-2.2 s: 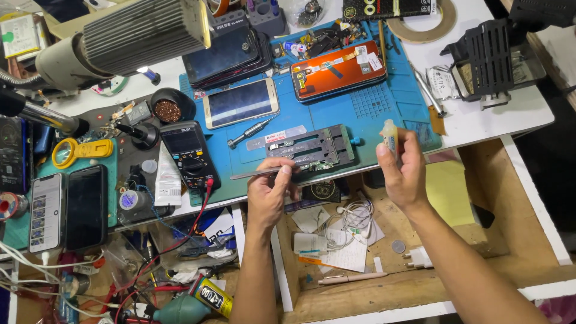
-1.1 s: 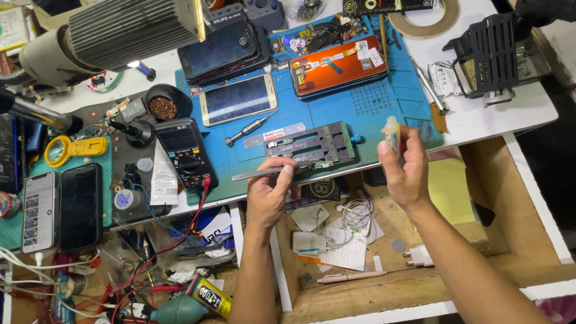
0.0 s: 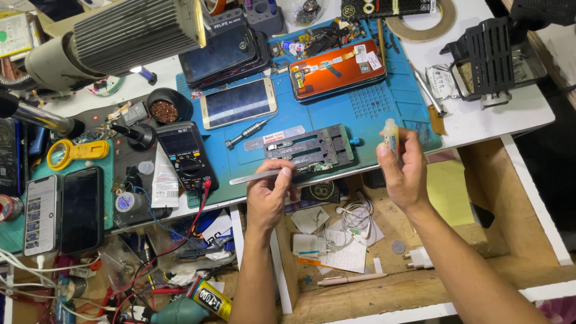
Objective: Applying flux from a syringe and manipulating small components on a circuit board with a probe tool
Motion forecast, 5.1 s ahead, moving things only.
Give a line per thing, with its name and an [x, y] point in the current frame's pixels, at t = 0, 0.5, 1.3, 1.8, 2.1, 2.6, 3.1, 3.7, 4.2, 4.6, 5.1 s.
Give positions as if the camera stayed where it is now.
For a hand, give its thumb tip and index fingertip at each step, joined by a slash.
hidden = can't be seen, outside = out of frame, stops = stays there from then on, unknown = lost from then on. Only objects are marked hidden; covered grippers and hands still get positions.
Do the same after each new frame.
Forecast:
metal tweezers: [269, 174] [270, 174] [269, 167] [267, 165] [266, 163] [259, 157] [247, 148] [263, 150] [275, 148] stops
yellowish flux syringe: [391, 138] [390, 138] [390, 139] [395, 136] [393, 113] [378, 137] [372, 145] [372, 135] stops
left hand: [288, 170]/[293, 169] [290, 170]/[295, 169] [281, 165]/[289, 164] [273, 162]/[280, 155] [271, 163]/[277, 151] [269, 155]/[277, 151] [255, 148]/[239, 144] [278, 151]/[267, 148] [293, 153]/[284, 146] stops
right hand: [384, 149]/[385, 139] [382, 150]/[384, 139] [383, 148]/[385, 137] [387, 145]/[385, 135] [385, 122]/[385, 110] [367, 145]/[370, 124] [362, 154]/[366, 132] [362, 143]/[366, 125] stops

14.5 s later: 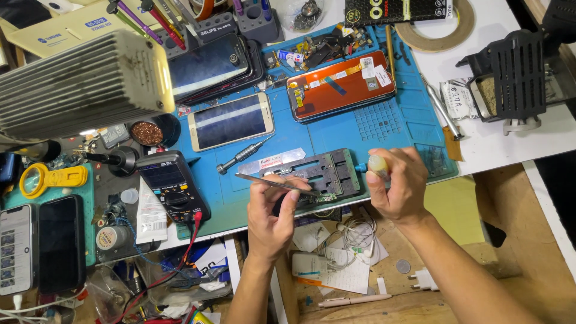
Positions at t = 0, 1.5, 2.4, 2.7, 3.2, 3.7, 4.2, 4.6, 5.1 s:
metal tweezers: [278, 185] [280, 186] [279, 185] [278, 185] [276, 185] [265, 195] [263, 227] [275, 229] [275, 232]
left hand: [297, 192]/[289, 186] [300, 192]/[291, 186] [298, 193]/[289, 188] [297, 191]/[289, 187] [296, 192]/[286, 188] [290, 196]/[273, 190] [285, 222]/[274, 220] [297, 218]/[287, 222] [297, 221]/[288, 227]

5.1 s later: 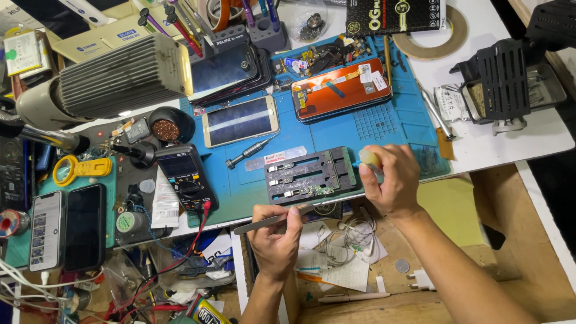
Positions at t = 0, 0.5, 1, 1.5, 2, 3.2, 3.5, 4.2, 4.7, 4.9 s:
metal tweezers: [275, 219] [269, 220] [282, 215] [284, 216] [282, 218] [268, 206] stops
yellowish flux syringe: [370, 159] [357, 169] [353, 170] [352, 171] [352, 171] [356, 167] stops
left hand: [295, 209]/[287, 214] [286, 217]/[270, 215] [302, 212]/[290, 211] [303, 211]/[291, 210] [298, 213]/[287, 213] [288, 201]/[277, 203] [288, 202]/[278, 203] stops
right hand: [362, 167]/[370, 152] [354, 171]/[355, 156] [347, 176]/[351, 157] [347, 175]/[350, 158] [347, 176]/[350, 158] [351, 172]/[355, 156] stops

